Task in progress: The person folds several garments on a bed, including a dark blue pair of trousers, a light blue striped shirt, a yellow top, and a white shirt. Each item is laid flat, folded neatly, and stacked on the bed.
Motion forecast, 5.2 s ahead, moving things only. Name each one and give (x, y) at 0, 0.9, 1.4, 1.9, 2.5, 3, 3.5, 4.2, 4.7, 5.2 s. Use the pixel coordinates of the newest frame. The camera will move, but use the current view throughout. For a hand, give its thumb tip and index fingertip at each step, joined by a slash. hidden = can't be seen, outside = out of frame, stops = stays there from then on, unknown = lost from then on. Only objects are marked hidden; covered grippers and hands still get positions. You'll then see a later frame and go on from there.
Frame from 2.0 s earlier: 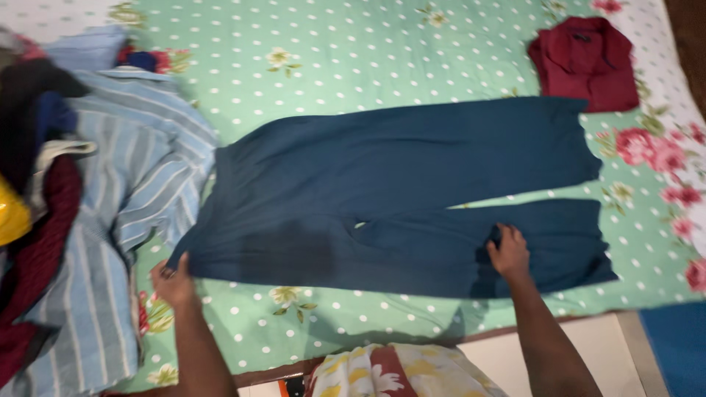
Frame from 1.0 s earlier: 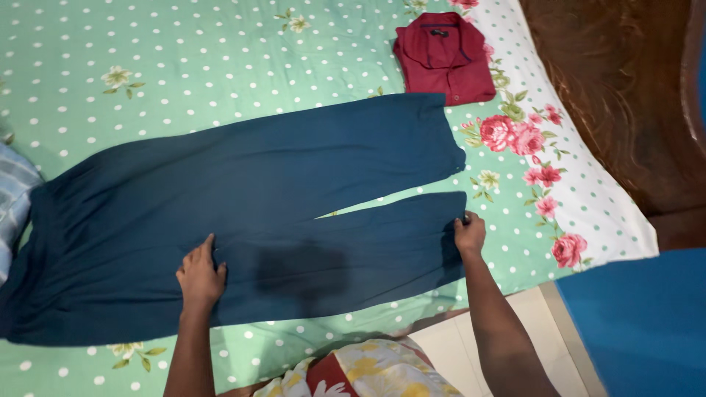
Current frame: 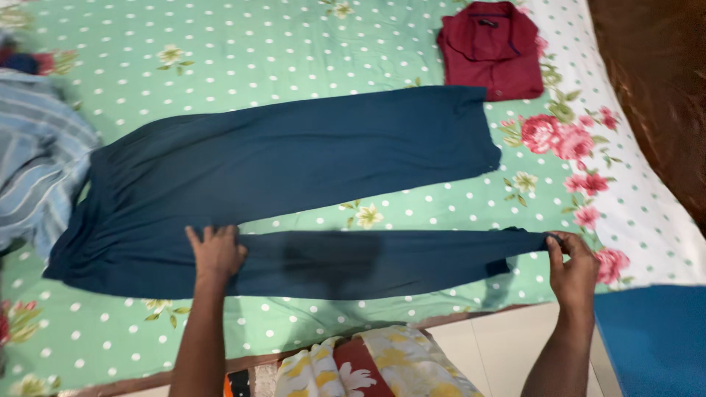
dark blue trousers: (281, 193) (290, 197) (308, 205) (303, 207) (274, 213) (227, 178) (252, 137) (270, 138) (282, 148) (290, 152)
left hand: (239, 246)/(231, 229) (213, 242)/(203, 233) (173, 287)/(164, 296) (150, 294)/(151, 298) (56, 283)/(74, 270) outside (6, 143)/(22, 144) (185, 193)/(182, 190) (242, 206)/(227, 199) (269, 210)/(257, 200)
right hand: (550, 239)/(552, 233) (486, 208)/(497, 202) (500, 241)/(509, 249) (495, 259)/(497, 265) (492, 274)/(493, 265) (539, 193)/(537, 185) (488, 80)/(504, 79) (453, 174)/(452, 173) (490, 163)/(487, 168) (496, 168)/(494, 173)

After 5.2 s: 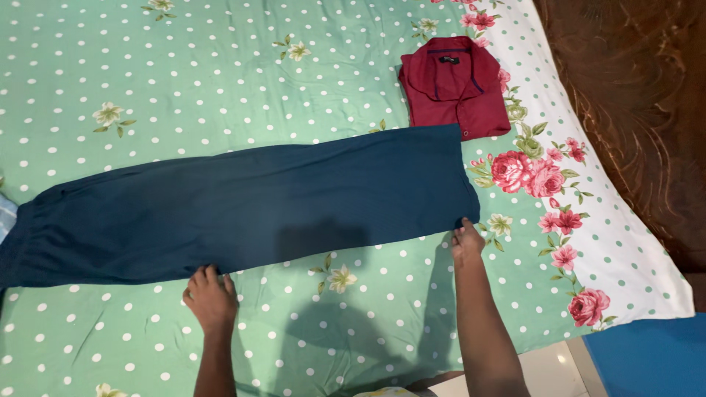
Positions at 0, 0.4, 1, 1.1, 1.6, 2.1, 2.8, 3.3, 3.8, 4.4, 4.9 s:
dark blue trousers: (248, 210) (253, 206) (252, 209) (253, 212) (271, 207) (286, 210) (285, 203) (237, 210) (209, 221) (214, 260) (229, 257)
left hand: (227, 275)/(213, 265) (220, 285)/(220, 261) (215, 284)/(200, 264) (212, 288)/(195, 267) (216, 282)/(208, 270) (208, 304)/(197, 289) (146, 295)/(141, 288) (41, 245)/(55, 238) outside/(15, 253) (72, 341)/(97, 330) (185, 339)/(184, 335)
right hand: (466, 212)/(465, 218) (480, 184)/(475, 185) (481, 197)/(474, 197) (475, 207)/(474, 210) (460, 213)/(461, 215) (481, 203)/(479, 203) (405, 218)/(392, 213) (386, 198)/(372, 179) (419, 204)/(402, 178) (422, 236)/(411, 223) (461, 219)/(469, 206)

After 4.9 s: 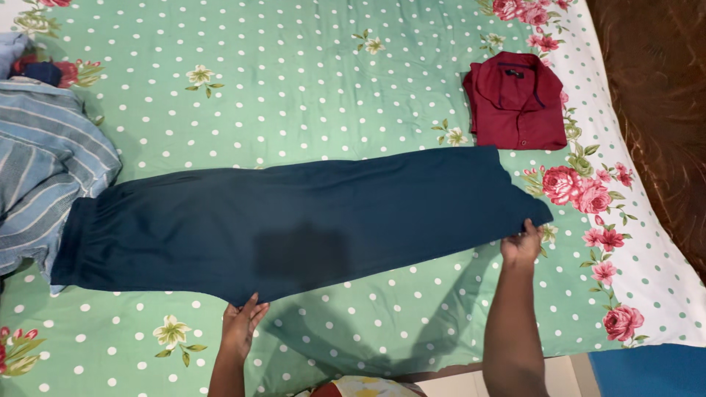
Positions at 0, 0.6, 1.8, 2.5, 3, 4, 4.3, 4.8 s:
dark blue trousers: (303, 226) (336, 218) (328, 213) (335, 230) (329, 230) (316, 208) (319, 210) (317, 216)
left hand: (256, 297)/(253, 294) (246, 228)/(235, 220) (305, 217)/(292, 195) (263, 312)/(259, 287) (246, 300)/(248, 286) (247, 235)/(243, 230) (246, 234)/(235, 225) (145, 293)/(124, 274)
right hand: (525, 215)/(535, 204) (521, 162)/(525, 153) (440, 197)/(449, 178) (460, 264)/(477, 256) (508, 241)/(503, 240) (511, 200)/(521, 200) (528, 215)/(542, 215) (287, 233)/(283, 215)

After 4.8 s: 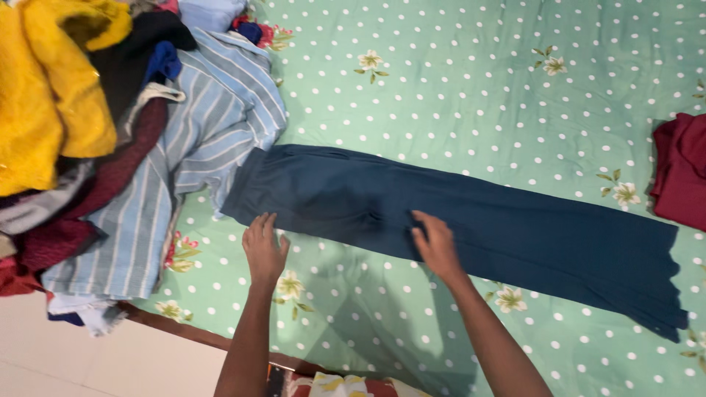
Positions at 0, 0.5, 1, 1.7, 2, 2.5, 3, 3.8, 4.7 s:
dark blue trousers: (447, 223) (446, 215) (441, 220) (412, 208) (419, 212) (434, 217) (444, 215) (444, 215) (434, 213)
left hand: (283, 237)/(274, 215) (250, 211)/(256, 198) (248, 211)/(244, 196) (357, 254)/(362, 230) (372, 246)/(368, 223) (383, 253)/(376, 229) (404, 266)/(389, 241) (295, 235)/(285, 229) (267, 179)/(260, 171)
right hand: (420, 230)/(421, 212) (370, 217)/(374, 207) (377, 211)/(381, 199) (500, 276)/(512, 257) (594, 306)/(607, 285) (672, 312)/(673, 303) (649, 329)/(632, 322) (398, 258)/(395, 243) (308, 201)/(319, 185)

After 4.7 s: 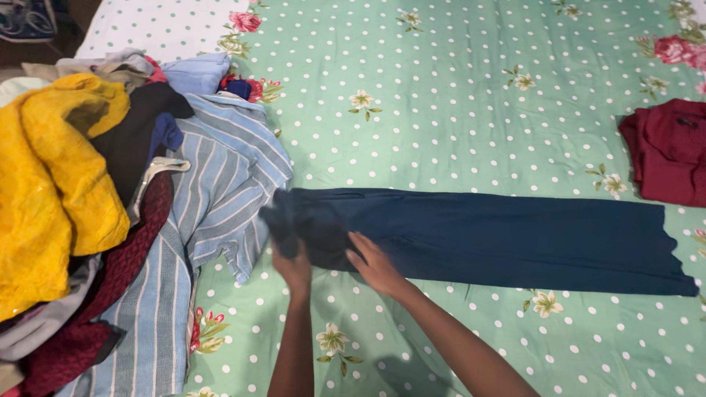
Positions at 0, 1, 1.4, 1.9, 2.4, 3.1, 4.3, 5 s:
dark blue trousers: (469, 238) (514, 236) (514, 238) (525, 233) (514, 230) (478, 242) (475, 240) (485, 226)
left hand: (299, 238)/(290, 231) (405, 275)/(392, 263) (410, 280)/(400, 261) (412, 287)/(404, 265) (407, 291)/(402, 268) (518, 295)/(522, 265) (536, 258)/(531, 233) (567, 243)/(551, 235)
right hand: (351, 253)/(354, 233) (466, 241)/(468, 225) (446, 221)/(451, 220) (430, 233)/(437, 206) (491, 257)/(492, 240) (673, 271)/(680, 270) (694, 249)/(692, 246) (633, 219)/(632, 197)

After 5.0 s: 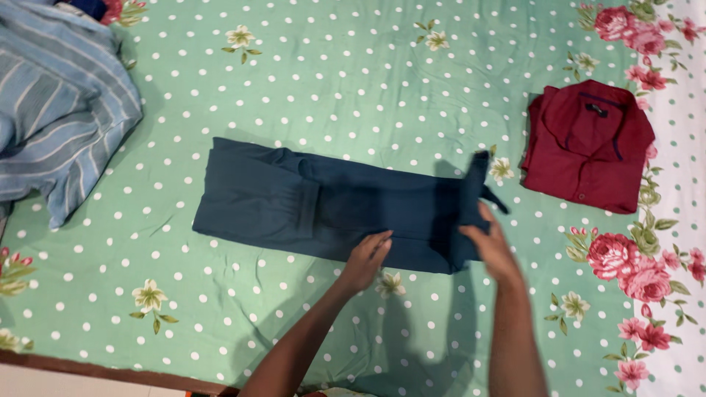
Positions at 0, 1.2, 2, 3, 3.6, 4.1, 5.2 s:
dark blue trousers: (347, 212) (334, 212) (330, 209) (320, 205) (270, 201) (244, 198) (236, 221)
left hand: (386, 245)/(386, 233) (377, 246)/(378, 234) (376, 249)/(377, 226) (351, 254)/(347, 225) (301, 207)/(323, 198) (204, 176)/(219, 173) (202, 255)/(216, 246)
right hand: (464, 229)/(479, 205) (406, 197)/(408, 195) (384, 189)/(396, 171) (429, 242)/(441, 232) (328, 204)/(344, 167) (185, 215)/(201, 184) (260, 260)/(259, 252)

